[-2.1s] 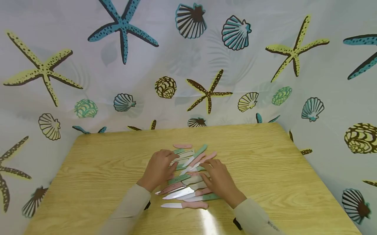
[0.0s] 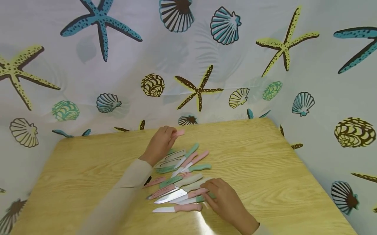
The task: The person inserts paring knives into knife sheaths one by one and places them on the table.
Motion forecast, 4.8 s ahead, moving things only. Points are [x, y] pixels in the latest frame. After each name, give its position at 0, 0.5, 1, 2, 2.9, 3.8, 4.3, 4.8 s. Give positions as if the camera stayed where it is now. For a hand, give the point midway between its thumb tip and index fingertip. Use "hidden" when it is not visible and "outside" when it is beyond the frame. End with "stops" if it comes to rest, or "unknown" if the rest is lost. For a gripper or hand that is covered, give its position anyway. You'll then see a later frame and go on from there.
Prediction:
pink knife sheath: [177, 133] [161, 155] [154, 169] [157, 172] [167, 175] [168, 175] [177, 176] [176, 178]
pink-handled paring knife: [193, 163] [193, 163] [195, 162] [198, 160] [196, 173] [194, 174] [187, 176] [185, 177]
left hand: [178, 134] [163, 155] [157, 168] [160, 171] [168, 174] [170, 174] [176, 173] [176, 175]
right hand: [202, 188] [203, 156] unknown

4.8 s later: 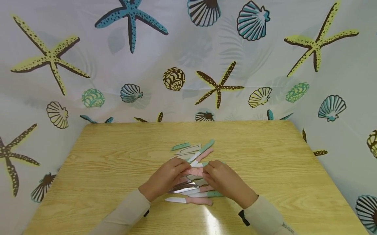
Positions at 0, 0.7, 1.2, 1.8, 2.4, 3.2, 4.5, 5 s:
pink knife sheath: [191, 171] [225, 150] [229, 151] stops
pink-handled paring knife: [200, 172] [231, 161] [232, 161] [230, 161] [232, 164] stops
green knife sheath: [180, 146] [180, 146] [180, 146] [180, 146] [183, 146] [184, 145] [179, 154] [174, 155]
left hand: [191, 169] [185, 161] [183, 161] [182, 149] [181, 145] [181, 145] [177, 154] [172, 155]
right hand: [205, 173] [232, 163] [233, 165] [226, 166] [220, 188] [216, 192] [211, 159] [214, 158]

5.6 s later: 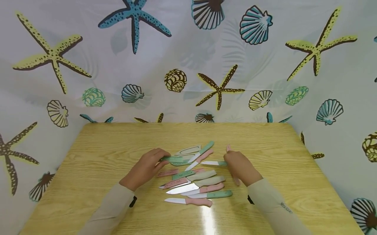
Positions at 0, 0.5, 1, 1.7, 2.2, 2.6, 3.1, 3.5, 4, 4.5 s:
green knife sheath: [174, 159] [178, 160] [179, 162] [183, 165] [187, 168] [189, 170] [229, 148] [238, 152] stops
green-handled paring knife: [219, 163] [212, 163] [210, 166] [204, 169] [199, 170] [200, 172] [236, 160] [242, 164] stops
left hand: [172, 158] [176, 159] [178, 161] [182, 164] [185, 166] [187, 166] [180, 157] [180, 158] [179, 159] [188, 147]
right hand: [227, 164] [221, 165] [219, 168] [213, 170] [208, 171] [211, 173] [237, 168] [243, 171] [242, 170] [235, 172]

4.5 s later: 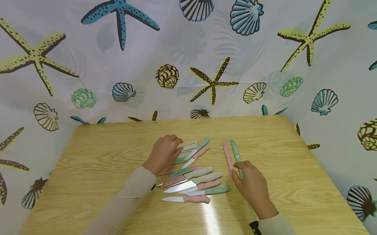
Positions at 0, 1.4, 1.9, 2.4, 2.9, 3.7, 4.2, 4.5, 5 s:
cream knife sheath: [188, 147] [190, 145] [191, 145] [187, 138] [178, 142] [178, 146] stops
cream-handled steel knife: [188, 176] [188, 176] [188, 176] [188, 176] [188, 176] [187, 175] [187, 174] [188, 173] [199, 169]
left hand: [183, 144] [188, 145] [186, 142] [186, 138] [178, 143] [178, 146] stops
right hand: [232, 167] [231, 187] [229, 188] [226, 184] [204, 170] [198, 176] [198, 175] [200, 174] [213, 166]

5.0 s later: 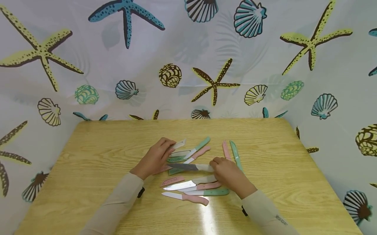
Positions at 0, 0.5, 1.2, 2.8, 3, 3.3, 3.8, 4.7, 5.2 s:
cream knife sheath: [177, 145] [176, 145] [176, 146] [184, 162] [185, 163] [187, 165] [188, 165] [241, 146] [241, 147]
cream-handled steel knife: [200, 168] [214, 163] [213, 162] [206, 166] [204, 166] [201, 166] [199, 167] [249, 159] [247, 162]
left hand: [177, 145] [175, 145] [176, 146] [183, 158] [185, 160] [186, 166] [186, 165] [178, 157] [177, 158]
right hand: [213, 165] [224, 169] [223, 169] [220, 167] [218, 167] [216, 167] [213, 169] [252, 170] [250, 174]

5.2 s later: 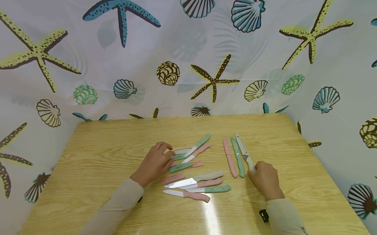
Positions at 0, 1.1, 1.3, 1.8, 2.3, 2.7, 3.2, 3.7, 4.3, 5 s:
cream knife sheath: [181, 151] [185, 150] [184, 149] [182, 150] [180, 148] [179, 141] [180, 149] [180, 155] [180, 155] [180, 151]
cream-handled steel knife: [196, 178] [196, 178] [196, 178] [196, 178] [196, 178] [196, 178] [196, 178] [197, 178] [202, 176] [222, 168]
left hand: [176, 156] [183, 150] [183, 149] [178, 149] [175, 146] [174, 143] [176, 150] [176, 155] [177, 155] [176, 152]
right hand: [251, 171] [251, 168] [248, 171] [245, 176] [239, 177] [223, 174] [205, 173] [204, 174] [208, 174] [226, 170]

